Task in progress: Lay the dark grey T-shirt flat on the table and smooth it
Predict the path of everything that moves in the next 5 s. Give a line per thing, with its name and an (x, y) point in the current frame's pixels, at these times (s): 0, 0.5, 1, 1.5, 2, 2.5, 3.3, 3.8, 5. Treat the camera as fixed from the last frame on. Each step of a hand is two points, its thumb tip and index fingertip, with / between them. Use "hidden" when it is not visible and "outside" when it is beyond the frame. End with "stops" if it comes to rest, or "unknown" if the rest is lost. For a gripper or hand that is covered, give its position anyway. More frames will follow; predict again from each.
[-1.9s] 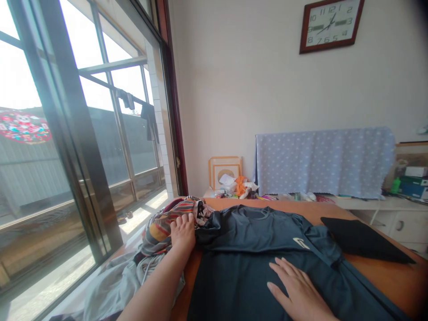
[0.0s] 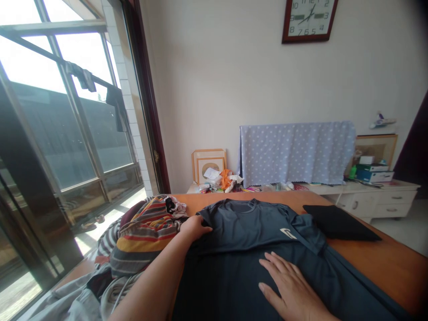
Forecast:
dark grey T-shirt: (254, 263) (253, 264) (253, 262) (252, 262) (254, 264) (255, 267) (255, 269) (253, 269) outside
left hand: (208, 228)/(203, 225) (198, 210)/(197, 212) (189, 197)/(190, 200) (207, 226)/(206, 226) (205, 247)/(201, 231) (206, 229)/(203, 229) (178, 212)/(174, 213) (157, 208)/(151, 207) outside
right hand: (264, 286)/(262, 263) (264, 284)/(261, 262) (264, 285)/(261, 263) (265, 285)/(262, 263) (265, 285)/(262, 263) (265, 286)/(262, 263) (264, 287)/(262, 264) (265, 285)/(262, 263) outside

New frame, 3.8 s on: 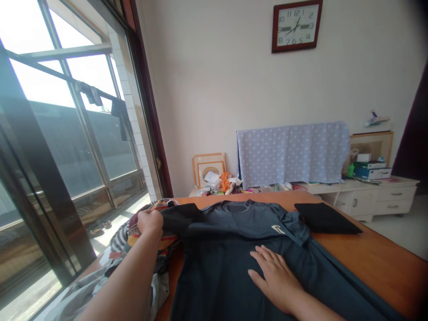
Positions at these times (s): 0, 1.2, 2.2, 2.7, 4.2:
dark grey T-shirt: (241, 259) outside outside outside hidden
left hand: (160, 211)/(155, 210) outside outside outside unknown
right hand: (252, 272)/(251, 255) outside/(328, 298) outside outside unknown

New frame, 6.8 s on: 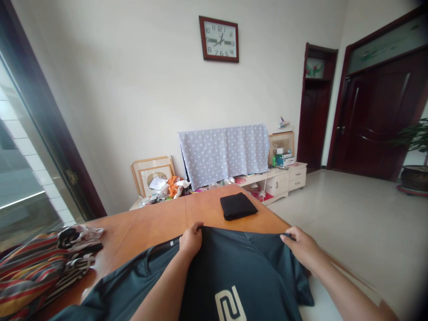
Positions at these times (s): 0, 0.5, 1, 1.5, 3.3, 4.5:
dark grey T-shirt: (201, 285) (199, 285) (205, 279) (210, 281) (205, 291) (202, 281)
left hand: (199, 230)/(202, 224) (232, 234)/(230, 231) (320, 269)/(297, 259) (273, 242)/(272, 250) (282, 274)/(284, 273) (312, 303)/(287, 268)
right hand: (283, 234)/(285, 234) (292, 246)/(299, 258) (308, 237)/(302, 240) (303, 245)/(300, 257) (306, 263)/(318, 273) (295, 229)/(297, 235)

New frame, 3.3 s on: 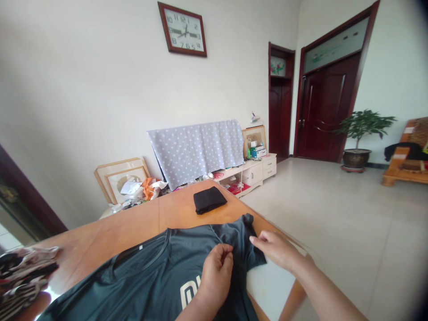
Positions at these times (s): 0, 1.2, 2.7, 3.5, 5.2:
dark grey T-shirt: (164, 284) (166, 276) (172, 268) (169, 274) outside
left hand: (232, 253)/(236, 252) (255, 270)/(241, 247) (209, 222)/(211, 222) (216, 234)/(209, 225) outside
right hand: (254, 240)/(262, 246) (252, 213)/(253, 219) (259, 217)/(267, 203) (241, 233)/(247, 219) (176, 288)/(180, 264)

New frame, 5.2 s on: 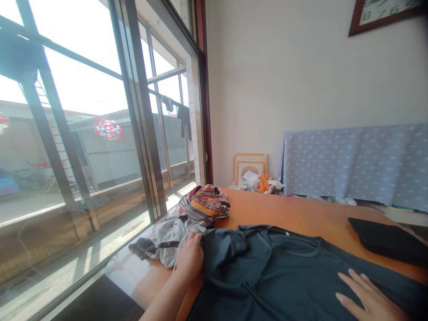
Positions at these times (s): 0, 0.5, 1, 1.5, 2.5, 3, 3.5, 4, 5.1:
dark grey T-shirt: (281, 281) (274, 278) (280, 282) (276, 277) (267, 269) (257, 265) (259, 264) (261, 269) (271, 266)
left hand: (199, 245)/(205, 236) (192, 237)/(193, 239) (200, 235)/(197, 230) unknown
right hand: (335, 295)/(335, 276) (301, 274)/(301, 260) (259, 260)/(257, 248) (234, 250)/(232, 243) (217, 245)/(219, 245) (215, 205)/(215, 208) (210, 211)/(207, 212) (274, 214)/(274, 216) (266, 222)/(267, 224)

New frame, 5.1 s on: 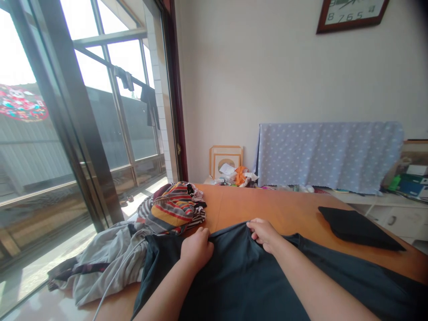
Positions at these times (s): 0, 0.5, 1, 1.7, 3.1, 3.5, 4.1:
dark grey T-shirt: (257, 284) (256, 279) (262, 284) (281, 287) (292, 306) (291, 295) outside
left hand: (209, 242)/(210, 240) (204, 228)/(204, 228) (208, 232)/(209, 228) (251, 236)/(246, 227) (304, 291)/(280, 259) outside/(343, 310) outside/(347, 312)
right hand: (248, 225)/(249, 227) (248, 221)/(250, 225) (266, 217)/(264, 220) (312, 240)/(312, 239) outside outside outside

